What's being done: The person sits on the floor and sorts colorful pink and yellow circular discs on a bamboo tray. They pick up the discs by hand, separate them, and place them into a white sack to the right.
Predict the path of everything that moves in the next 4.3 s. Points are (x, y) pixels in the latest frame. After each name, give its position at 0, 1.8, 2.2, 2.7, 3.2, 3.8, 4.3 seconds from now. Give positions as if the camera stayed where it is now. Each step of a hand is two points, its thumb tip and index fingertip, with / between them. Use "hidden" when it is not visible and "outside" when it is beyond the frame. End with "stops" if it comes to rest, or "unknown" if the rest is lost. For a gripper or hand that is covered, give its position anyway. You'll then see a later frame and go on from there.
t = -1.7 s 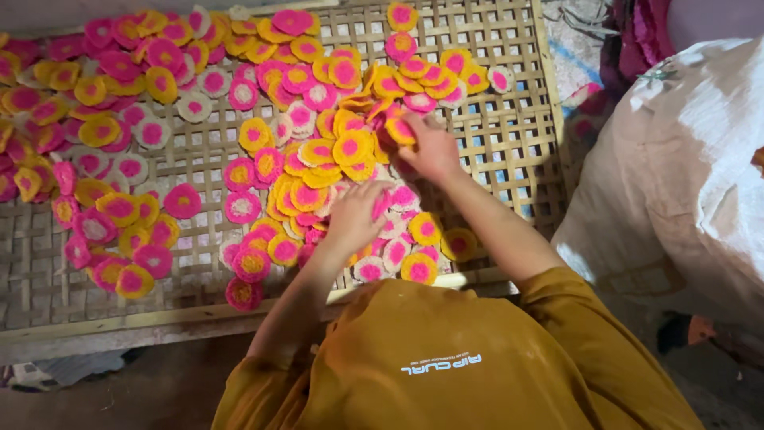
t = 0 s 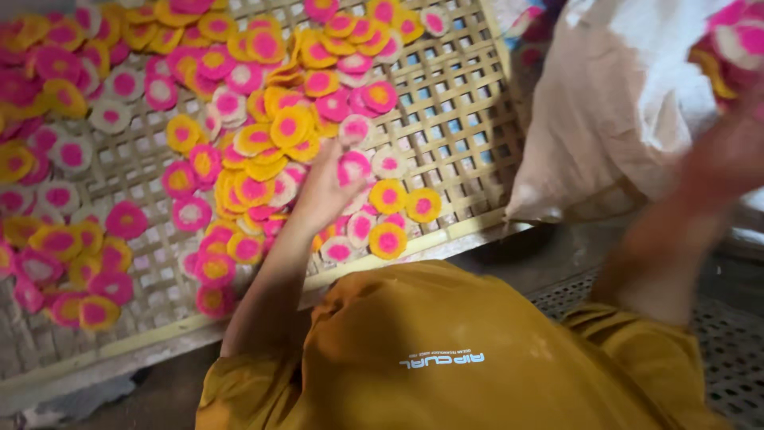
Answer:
bunch of pink, white and yellow discs: hidden hidden (348, 167) (396, 159) (398, 164) (444, 149) hidden
bunch of pink and yellow discs: hidden hidden hidden (261, 165) (347, 159) (410, 151) hidden
left hand: (378, 177)/(363, 132) (326, 190)/(302, 147) (321, 202)/(300, 166) (276, 166)/(262, 146) (340, 156)/(337, 136) (393, 146)/(398, 129) (354, 227)/(350, 173)
right hand: (649, 107)/(758, 52) (576, 105)/(617, 64) (343, 175)/(359, 150) (398, 159)/(394, 149) (412, 165)/(395, 149) (471, 151)/(445, 141) (593, 119)/(663, 68)

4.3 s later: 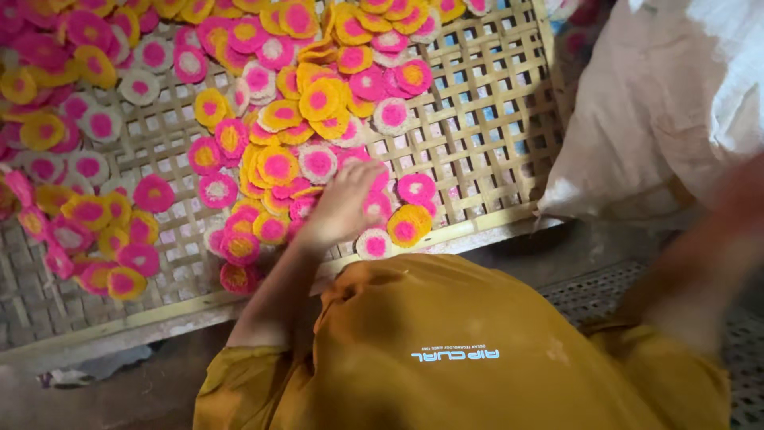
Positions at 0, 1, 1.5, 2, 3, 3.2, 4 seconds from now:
stack of yellow, white and pink discs: (412, 215) (466, 163) (501, 164) hidden hidden hidden hidden
pink disc: hidden (387, 144) (472, 165) hidden hidden hidden hidden
bunch of pink and yellow discs: hidden hidden hidden hidden (334, 104) (373, 103) hidden
bunch of white, pink and yellow discs: hidden hidden hidden (317, 168) (294, 167) (336, 142) hidden
left hand: (383, 216)/(384, 160) (377, 147)/(371, 140) (453, 176)/(449, 158) (342, 188)/(310, 135) (289, 162)/(288, 146) (325, 146)/(328, 124) (357, 172)/(311, 112)
right hand: (664, 121)/(756, 69) (481, 157)/(464, 142) (515, 159)/(510, 128) (623, 81)/(671, 40) (338, 117)/(337, 83) (380, 119)/(378, 78) (481, 112)/(494, 78)

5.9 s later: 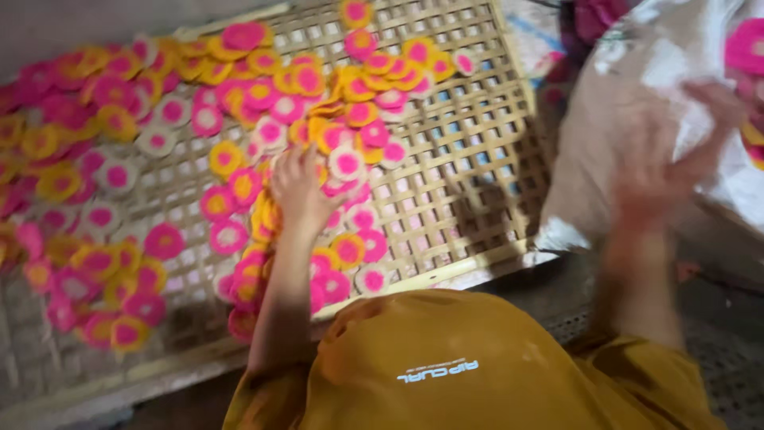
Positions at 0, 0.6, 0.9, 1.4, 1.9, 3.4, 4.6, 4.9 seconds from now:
bunch of yellow and pink discs: hidden (352, 118) (396, 124) (576, 148) outside hidden hidden hidden
bunch of white and pink discs: hidden (332, 149) (326, 154) (521, 125) outside hidden hidden hidden
left hand: (347, 195)/(311, 146) (336, 172)/(340, 150) (330, 159)/(327, 137) (540, 125)/(543, 91) outside (308, 134)/(308, 125) (299, 236)/(245, 194) (302, 218)/(263, 180)
right hand: (642, 113)/(676, 79) (364, 151)/(346, 133) (398, 135)/(400, 99) (591, 167)/(594, 125) outside (408, 152)/(403, 135) (339, 230)/(319, 181) (335, 213)/(328, 190)

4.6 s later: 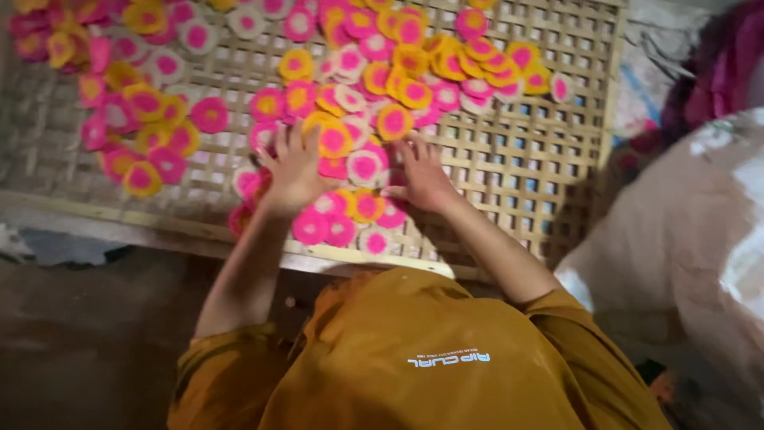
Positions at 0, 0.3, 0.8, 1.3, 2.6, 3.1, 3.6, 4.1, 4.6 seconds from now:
white woven sack: (680, 257) (680, 257) (680, 257) (680, 257) (680, 257) (680, 257) (680, 257) (680, 257) outside
bunch of pink, white and yellow discs: hidden (384, 162) (413, 144) (497, 172) hidden hidden hidden hidden hidden
bunch of white and pink discs: hidden (332, 129) (351, 126) (387, 89) hidden hidden hidden hidden hidden
bunch of pink and yellow discs: hidden hidden hidden hidden hidden (334, 151) (331, 131) (397, 159) outside
bunch of pink and yellow discs: hidden hidden hidden hidden hidden (368, 140) (389, 152) (436, 156) outside
left hand: (347, 185)/(318, 120) (355, 169)/(339, 115) (365, 174)/(370, 140) (388, 111)/(377, 89) (402, 120)/(411, 101) (345, 184)/(341, 148) (315, 120)/(329, 93) (393, 133)/(403, 104) outside
right hand: (387, 199)/(392, 143) (388, 180)/(391, 155) (418, 153)/(418, 127) (515, 172)/(502, 156) outside (372, 154)/(375, 122) (393, 155)/(397, 140) (448, 164)/(436, 145) outside

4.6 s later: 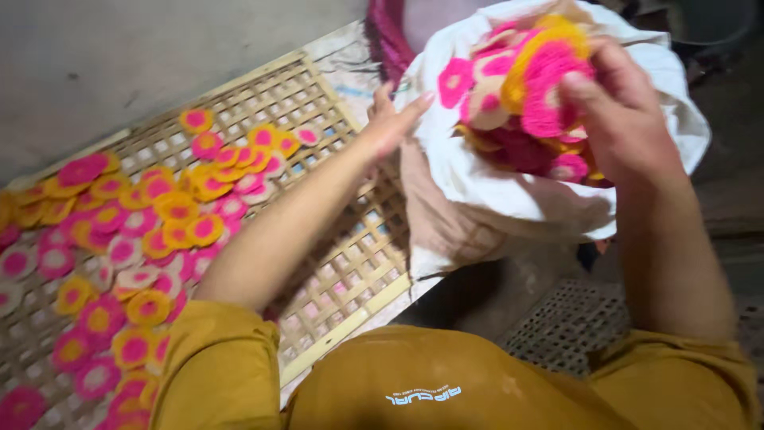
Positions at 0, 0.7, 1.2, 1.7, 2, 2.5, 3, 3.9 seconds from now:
white woven sack: (543, 149) (535, 137) (548, 127) (430, 179) stops
bunch of yellow and pink discs: hidden hidden hidden hidden (244, 316) (257, 331) (296, 297) (254, 361)
pink disc with white center: hidden hidden hidden hidden (226, 361) (214, 342) (226, 291) (189, 303)
left hand: (432, 97)/(386, 81) (435, 2)/outside (502, 198)/(542, 152) (314, 246)/(300, 205) (238, 375)/(184, 334) (220, 343)/(208, 334) (221, 292)/(209, 279) (186, 304)/(170, 291)
right hand: (565, 91)/(566, 55) (681, 87)/(711, 39) (512, 146)/(501, 94) (404, 290)/(381, 269) (262, 319)/(252, 286) (269, 339)/(257, 320) (297, 306)/(291, 292) (274, 369)/(244, 352)

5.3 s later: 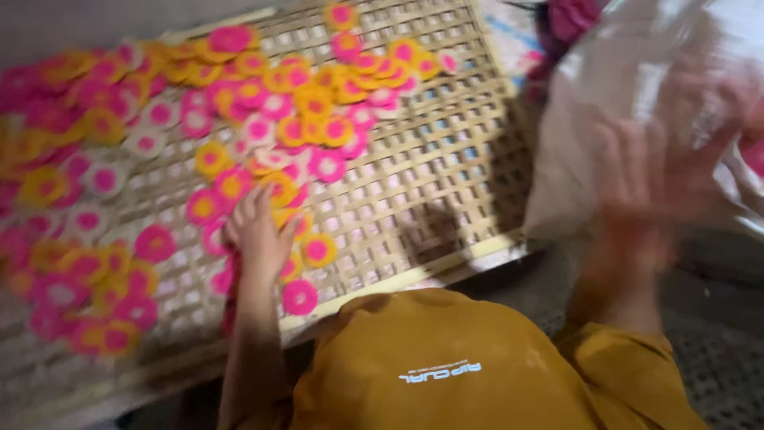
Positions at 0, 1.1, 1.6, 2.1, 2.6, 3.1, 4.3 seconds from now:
stack of yellow, white and pink discs: hidden (382, 150) (517, 161) hidden hidden hidden hidden
bunch of yellow and white discs: hidden (321, 168) (487, 169) hidden hidden hidden hidden
bunch of yellow discs with pink centers: hidden hidden hidden (377, 70) (368, 85) (412, 101) hidden
bunch of yellow discs with pink centers: hidden hidden hidden hidden (301, 90) (326, 106) (353, 149)
left hand: (300, 217)/(270, 183) (318, 179)/(319, 157) (475, 209)/(467, 134) (329, 164)/(306, 129) (342, 121)/(328, 72) (325, 116)/(320, 98) (352, 146)/(351, 134)
right hand: (645, 126)/(718, 90) (393, 149)/(368, 146) (556, 152)/(533, 125) (545, 146)/(576, 97) (354, 121)/(339, 83) (423, 105)/(407, 95) (638, 166)/(696, 120)

